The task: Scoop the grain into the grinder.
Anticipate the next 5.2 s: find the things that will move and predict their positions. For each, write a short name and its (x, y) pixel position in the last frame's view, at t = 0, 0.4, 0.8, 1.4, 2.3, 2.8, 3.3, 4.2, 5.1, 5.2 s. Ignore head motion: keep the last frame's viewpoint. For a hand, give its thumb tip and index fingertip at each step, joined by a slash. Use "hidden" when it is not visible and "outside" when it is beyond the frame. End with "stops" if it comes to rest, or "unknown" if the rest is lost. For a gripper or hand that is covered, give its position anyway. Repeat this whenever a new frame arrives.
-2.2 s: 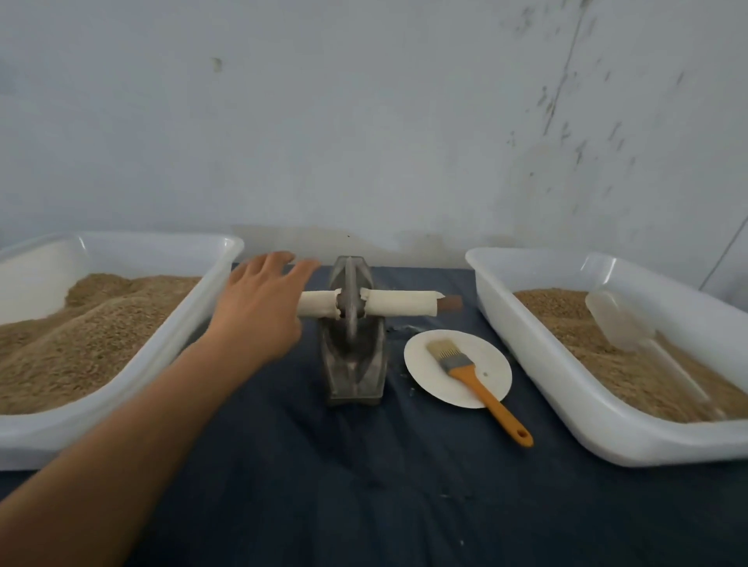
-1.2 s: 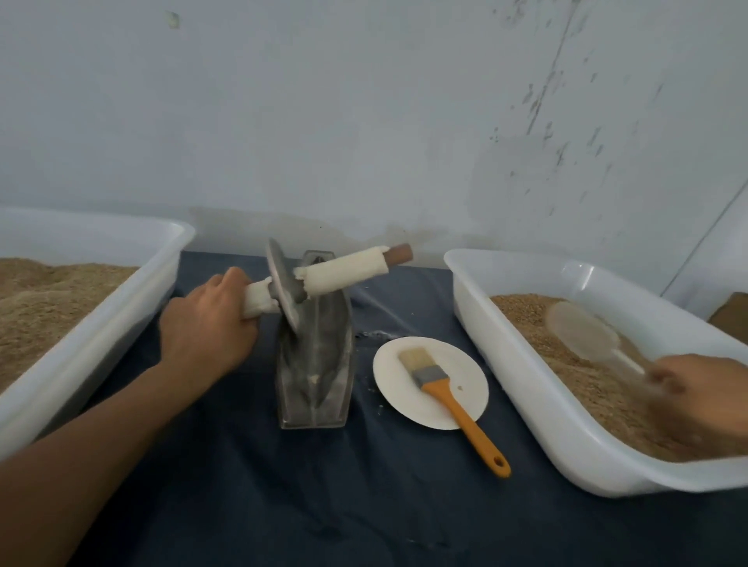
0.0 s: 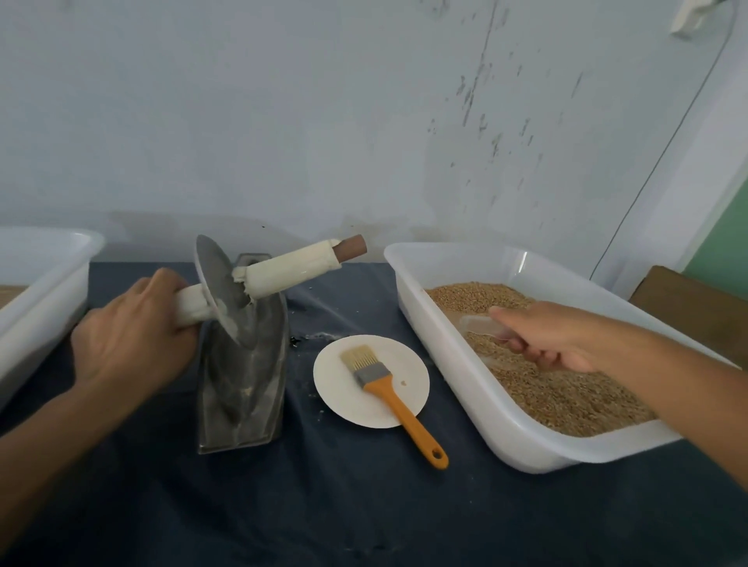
metal grinding wheel with wrapped wooden handles: (223, 292) (219, 281) (231, 269) (219, 247) (217, 250) hidden hidden (226, 268) (214, 253) (217, 254)
clear plastic scoop: (496, 329) (480, 299) (508, 291) (363, 303) (249, 282) hidden hidden (482, 261) (272, 296) (270, 296)
left hand: (201, 313)/(183, 301) (190, 302)/(179, 294) (204, 292)/(195, 277) (187, 281)/(175, 269) (182, 284)/(171, 265) unknown
right hand: (491, 317)/(499, 347) (514, 297)/(517, 336) (548, 290)/(555, 334) (430, 275)/(456, 332) (287, 274)/(325, 279) unknown

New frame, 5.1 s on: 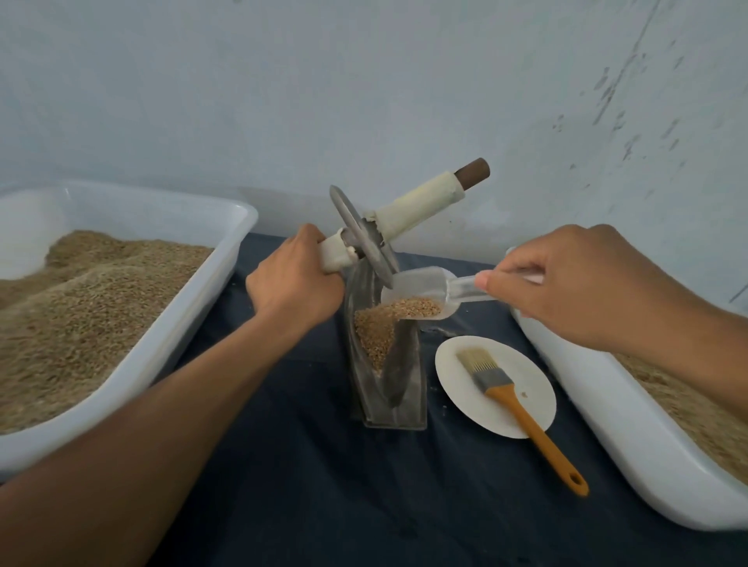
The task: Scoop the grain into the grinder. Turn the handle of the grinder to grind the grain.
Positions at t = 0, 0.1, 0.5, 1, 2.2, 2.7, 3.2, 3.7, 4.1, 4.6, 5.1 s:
metal grinding wheel with wrapped wooden handles: (361, 237) (363, 238) (361, 239) (371, 261) (383, 302) (393, 304) (381, 304) (391, 320) (390, 311) (381, 279) (381, 283)
clear plastic scoop: (449, 290) (450, 290) (499, 276) (685, 363) (644, 355) stops
left hand: (328, 268)/(322, 249) (329, 269)/(322, 249) (326, 269)/(320, 248) (329, 278)/(328, 259) (329, 311)/(335, 287) (338, 305)/(343, 290) (319, 323)/(324, 303) (323, 316)/(324, 299) (319, 310)/(326, 291) (318, 274)/(326, 258) (315, 283)/(322, 265)
right hand: (479, 271)/(496, 299) (482, 275)/(504, 300) (551, 262)/(557, 293) (735, 397)/outside (439, 332)/(415, 280) (419, 317)/(423, 301) (422, 316)/(422, 304) (430, 343)/(428, 324) (429, 323)/(425, 306) (413, 280)/(410, 259) (418, 289)/(420, 277)

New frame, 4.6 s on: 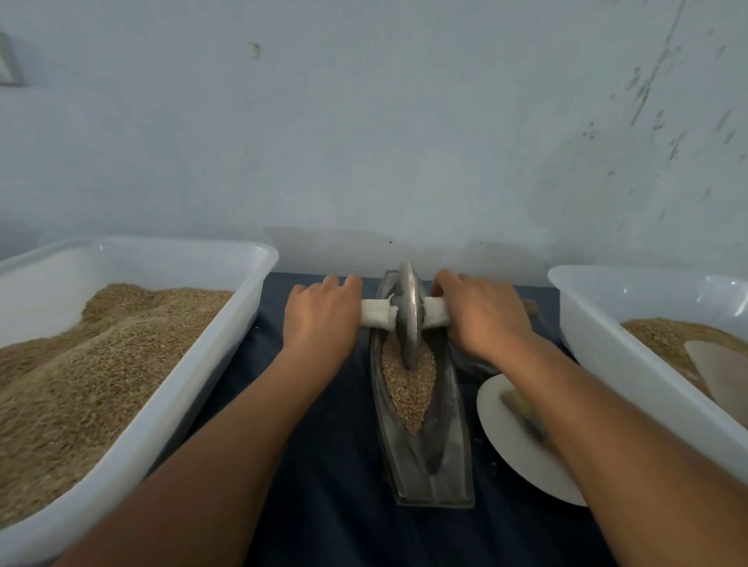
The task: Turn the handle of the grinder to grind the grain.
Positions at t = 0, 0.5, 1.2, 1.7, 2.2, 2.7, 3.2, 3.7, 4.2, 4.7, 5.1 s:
metal grinding wheel with wrapped wooden handles: (409, 313) (409, 319) (420, 362) (413, 332) (412, 304) (410, 332) (410, 359) (418, 319) (419, 315) (422, 348) (416, 350)
left hand: (341, 313)/(349, 295) (338, 323)/(345, 303) (342, 369)/(338, 357) (340, 328)/(350, 312) (348, 301)/(357, 283) (330, 344)/(341, 323) (321, 374)/(330, 361) (347, 316)/(357, 302) (348, 313)/(356, 300) (338, 351)/(354, 333) (332, 356)/(342, 340)
right hand: (444, 312)/(439, 290) (451, 322)/(452, 309) (502, 387)/(487, 372) (464, 333)/(459, 322) (444, 309)/(441, 290) (460, 331)/(452, 323) (467, 358)/(455, 347) (453, 330)/(439, 297) (457, 325)/(448, 297) (468, 357)/(453, 337) (464, 350)/(454, 335)

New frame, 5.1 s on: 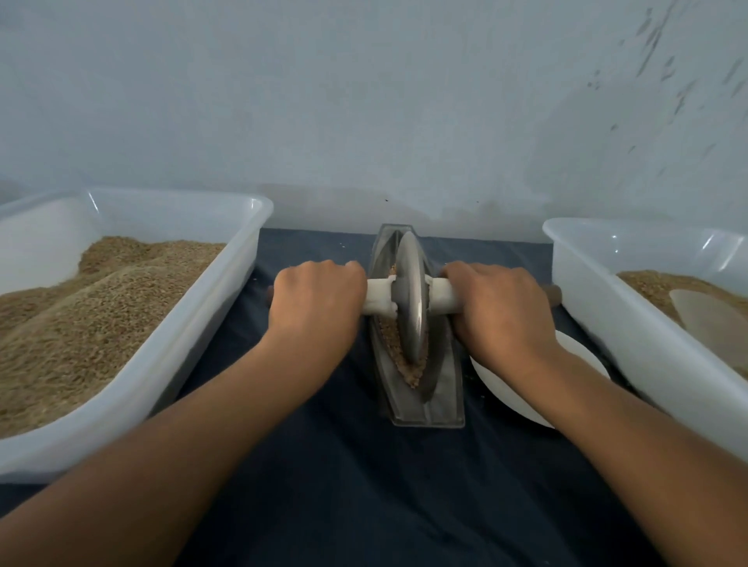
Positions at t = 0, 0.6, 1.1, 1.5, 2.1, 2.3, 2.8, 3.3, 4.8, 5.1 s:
metal grinding wheel with wrapped wooden handles: (411, 296) (415, 259) (411, 280) (424, 302) (411, 266) (410, 259) (410, 283) (418, 298) stops
left hand: (330, 302)/(339, 286) (352, 247)/(369, 216) (338, 276)/(348, 265) (342, 295)/(358, 287) (345, 252)/(361, 225) (348, 247)/(360, 229) (337, 289)/(350, 271) (335, 300)/(353, 281) (342, 293)/(360, 279) (344, 292)/(360, 279)
right hand: (459, 296)/(449, 282) (441, 271)/(426, 239) (452, 287)/(441, 268) (472, 320)/(453, 285) (449, 276)/(439, 246) (436, 264)/(428, 229) (450, 287)/(443, 271) (468, 309)/(457, 289) (472, 314)/(463, 283) (469, 309)/(463, 288)

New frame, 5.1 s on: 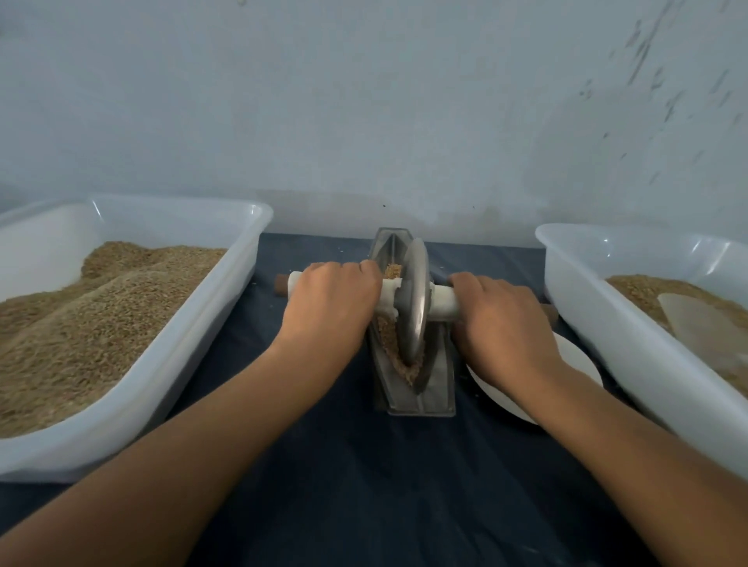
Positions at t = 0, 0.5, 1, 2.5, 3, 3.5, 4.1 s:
metal grinding wheel with wrapped wooden handles: (414, 299) (403, 269) (402, 274) (409, 268) (407, 284) (409, 309) (401, 271)
left hand: (341, 296)/(356, 283) (343, 261)/(349, 253) (348, 275)/(352, 266) (346, 266)/(340, 253) (345, 290)/(340, 275) (339, 322)/(336, 300) (346, 272)/(359, 241)
right hand: (462, 311)/(456, 291) (439, 276)/(427, 227) (442, 278)/(431, 247) (449, 287)/(448, 260) (460, 308)/(465, 289) (469, 328)/(488, 312) (454, 282)/(440, 241)

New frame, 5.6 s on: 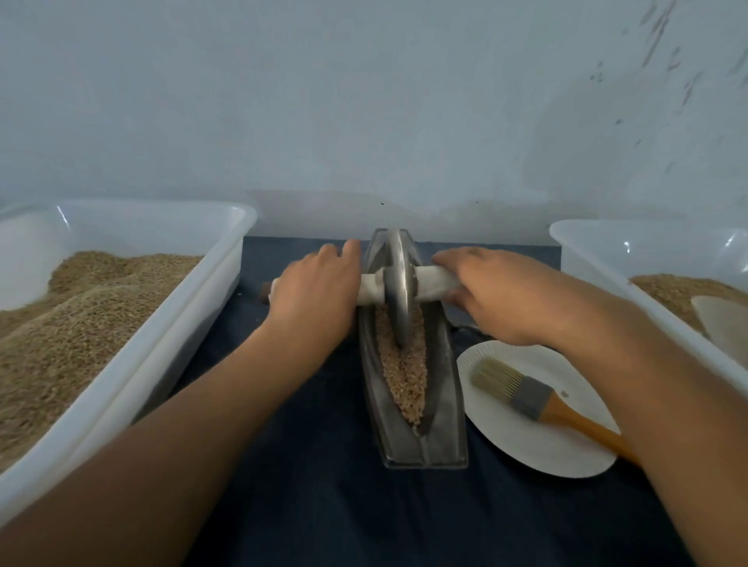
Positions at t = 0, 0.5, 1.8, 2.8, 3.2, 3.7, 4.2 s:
metal grinding wheel with wrapped wooden handles: (400, 285) (407, 264) (398, 271) (418, 330) (401, 288) (404, 285) (417, 331)
left hand: (339, 298)/(347, 266) (352, 272)/(349, 255) (343, 284)/(349, 258) (338, 348)/(338, 324) (333, 301)/(338, 286) (342, 290)/(346, 271) (334, 350)/(338, 325)
right hand: (447, 290)/(435, 275) (452, 278)/(450, 246) (452, 272)/(442, 258) (480, 360)/(487, 353) (451, 296)/(446, 269) (450, 298)/(452, 277) (474, 371)/(480, 352)

